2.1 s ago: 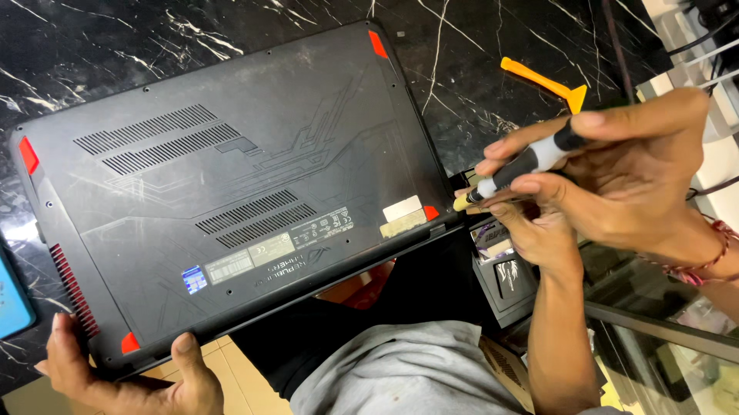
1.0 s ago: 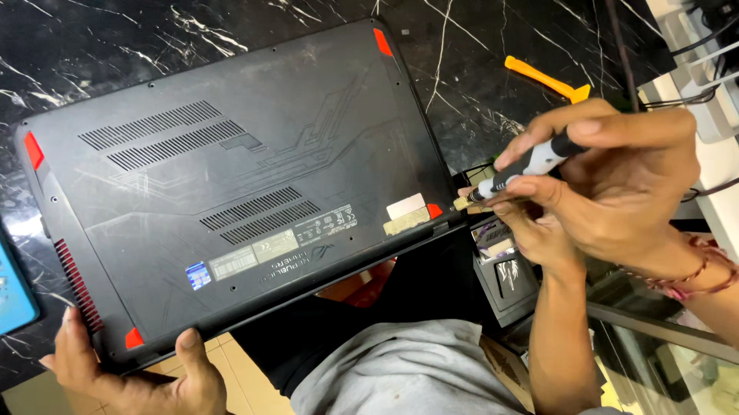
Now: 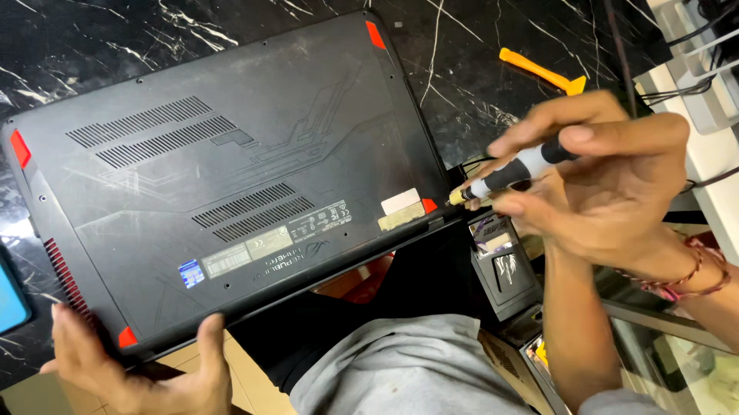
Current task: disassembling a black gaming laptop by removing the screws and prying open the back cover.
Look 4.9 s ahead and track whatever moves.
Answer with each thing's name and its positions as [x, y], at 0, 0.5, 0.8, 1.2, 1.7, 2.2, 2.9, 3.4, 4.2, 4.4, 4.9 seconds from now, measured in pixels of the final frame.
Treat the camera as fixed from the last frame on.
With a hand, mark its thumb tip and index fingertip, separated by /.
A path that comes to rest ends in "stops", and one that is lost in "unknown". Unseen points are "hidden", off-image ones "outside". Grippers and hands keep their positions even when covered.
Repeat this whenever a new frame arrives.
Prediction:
metal tweezers: [485, 199] [487, 182] [488, 173] [490, 157] [485, 160] [481, 160] [479, 155] [478, 152] [474, 152] stops
left hand: [212, 314]/[56, 321] [346, 256]/[262, 221] [432, 224]/[412, 157] [437, 232]/[417, 163] stops
right hand: [518, 184]/[581, 133] [503, 188]/[572, 129] [504, 187]/[585, 140] [494, 205]/[579, 143] [517, 192]/[575, 151] [520, 195]/[587, 151] [496, 211]/[570, 181] [512, 201]/[584, 163] [503, 197]/[577, 159] [509, 193]/[542, 161] [509, 200]/[590, 176]

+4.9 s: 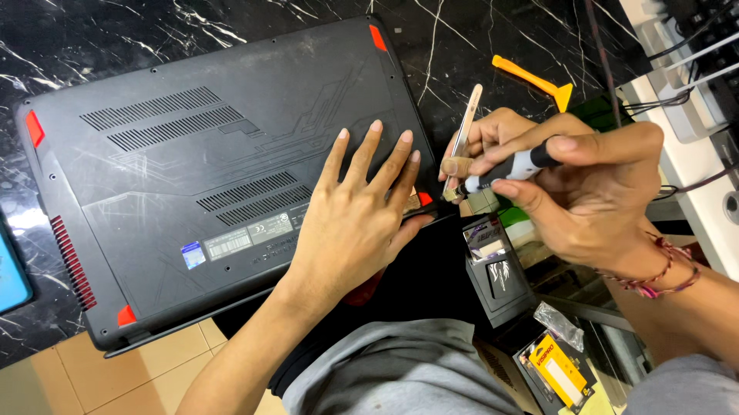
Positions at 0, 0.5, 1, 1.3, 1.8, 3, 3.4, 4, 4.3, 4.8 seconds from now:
metal tweezers: [463, 135] [462, 136] [458, 135] [456, 136] [476, 154] [481, 141] [472, 138] [473, 137] [476, 140] [484, 137]
left hand: [434, 220]/[415, 157] [434, 220]/[415, 158] [434, 220]/[415, 157] [433, 221]/[414, 158] [433, 220]/[415, 157] [434, 220]/[414, 157] [433, 221]/[415, 158] [433, 221]/[415, 158] [432, 220]/[415, 158] [420, 186]/[416, 146]
right hand: [498, 181]/[569, 148] [498, 183]/[570, 145] [491, 194]/[565, 138] [505, 187]/[552, 148] [482, 184]/[555, 126] [502, 191]/[554, 143] [514, 184]/[574, 148] [499, 184]/[568, 148] [503, 190]/[569, 143] [510, 188]/[561, 150]

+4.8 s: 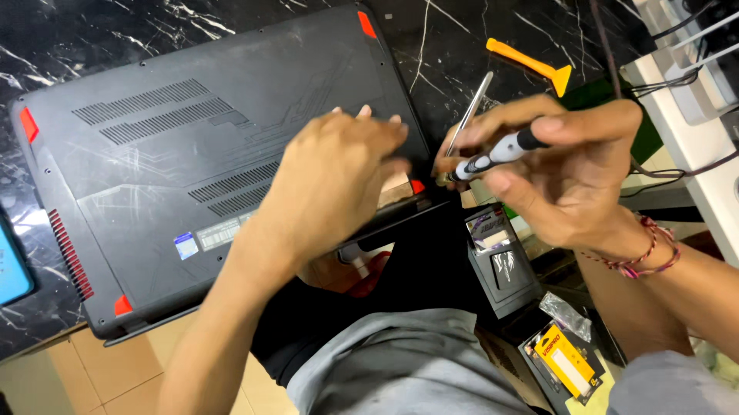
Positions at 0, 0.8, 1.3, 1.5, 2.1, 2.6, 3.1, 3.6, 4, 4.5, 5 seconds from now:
metal tweezers: [468, 118] [462, 96] [457, 93] [448, 113] [421, 113] [417, 114] stops
left hand: [412, 173]/[406, 133] [474, 94]/[485, 90] [466, 122]/[472, 78] [402, 167]/[373, 88] [375, 212]/[337, 188] [377, 212]/[344, 191] stops
right hand: [497, 169]/[544, 127] [486, 161]/[552, 112] [476, 189]/[544, 130] [495, 160]/[547, 122] [496, 151]/[536, 116] [495, 158]/[541, 116] [487, 170]/[541, 129] [485, 158]/[534, 119] [476, 167]/[546, 121] [480, 160]/[551, 113] [490, 150]/[531, 112]

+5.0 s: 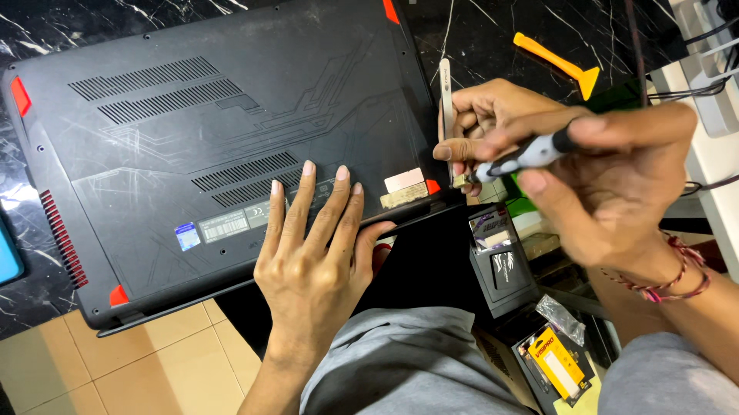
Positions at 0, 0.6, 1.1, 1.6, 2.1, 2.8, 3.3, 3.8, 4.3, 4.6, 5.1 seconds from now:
metal tweezers: [447, 118] [454, 118] [492, 119] [484, 114] [479, 114] [488, 118] [495, 154] [501, 183] [535, 184] [526, 193] [538, 203]
left hand: [392, 215]/[361, 191] [392, 215]/[360, 191] [392, 215]/[361, 191] [393, 213]/[362, 190] [393, 214]/[362, 189] [393, 215]/[363, 190] [393, 211]/[366, 189] [393, 211]/[368, 190] [432, 196]/[436, 166] [496, 147]/[492, 103] [514, 141]/[519, 116]
right hand: [528, 162]/[586, 128] [507, 168]/[594, 122] [512, 168]/[576, 133] [501, 155]/[595, 108] [527, 176]/[590, 136] [519, 177]/[573, 140] [485, 172]/[552, 122] [490, 181]/[555, 122] [539, 90]/[567, 61] [545, 79]/[574, 74] [554, 80]/[575, 58]

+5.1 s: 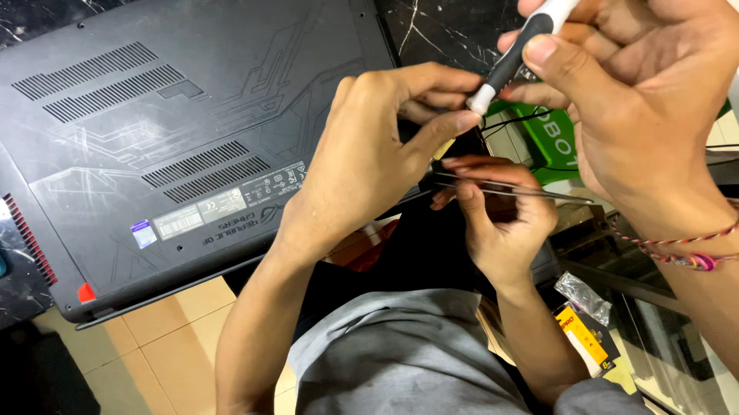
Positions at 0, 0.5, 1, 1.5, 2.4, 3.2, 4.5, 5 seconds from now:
metal tweezers: [514, 189] [530, 210] [515, 252] [518, 263] [502, 199] [493, 180] [479, 145] [504, 139]
left hand: [475, 118]/[482, 87] [377, 178]/[371, 149] [445, 238]/[440, 221] [436, 247]/[444, 228] [150, 208]/[100, 205] [113, 229]/[57, 232] [133, 235]/[33, 237] [137, 234]/[36, 234]
right hand: [529, 37]/[555, 5] [526, 36]/outside [532, 39]/[549, 7] [524, 48]/outside [588, 90]/[573, 47] [466, 166]/[470, 173] [436, 169]/[450, 159] [470, 147]/[481, 147]

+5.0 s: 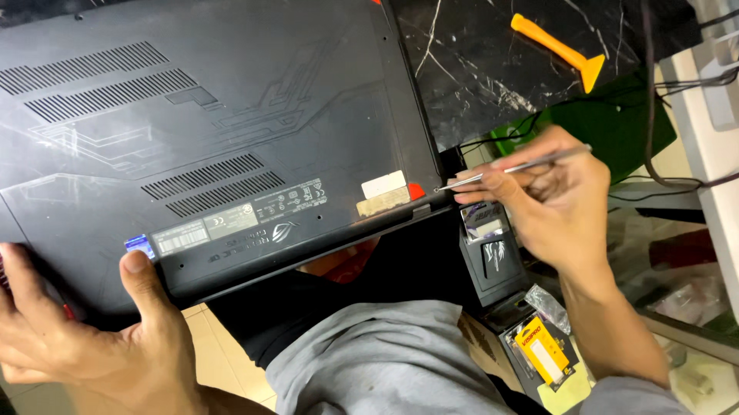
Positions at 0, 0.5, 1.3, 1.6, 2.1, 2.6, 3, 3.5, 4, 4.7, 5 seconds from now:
metal tweezers: [515, 168] [508, 168] [514, 176] [507, 177] [512, 195] [511, 188] [512, 192] [511, 183] [514, 183] stops
left hand: [131, 250]/[10, 249] [129, 248]/[8, 248] [133, 257]/[10, 254] [121, 272]/[12, 256] [162, 284]/[28, 257] [192, 287]/[40, 254] stops
right hand: [481, 174]/[493, 174] [480, 172]/[496, 171] [483, 181]/[499, 181] [483, 184]/[497, 182] [472, 191]/[489, 195] [476, 187]/[491, 191] [469, 192]/[487, 196] [474, 185]/[490, 185] [470, 186]/[491, 186] stops

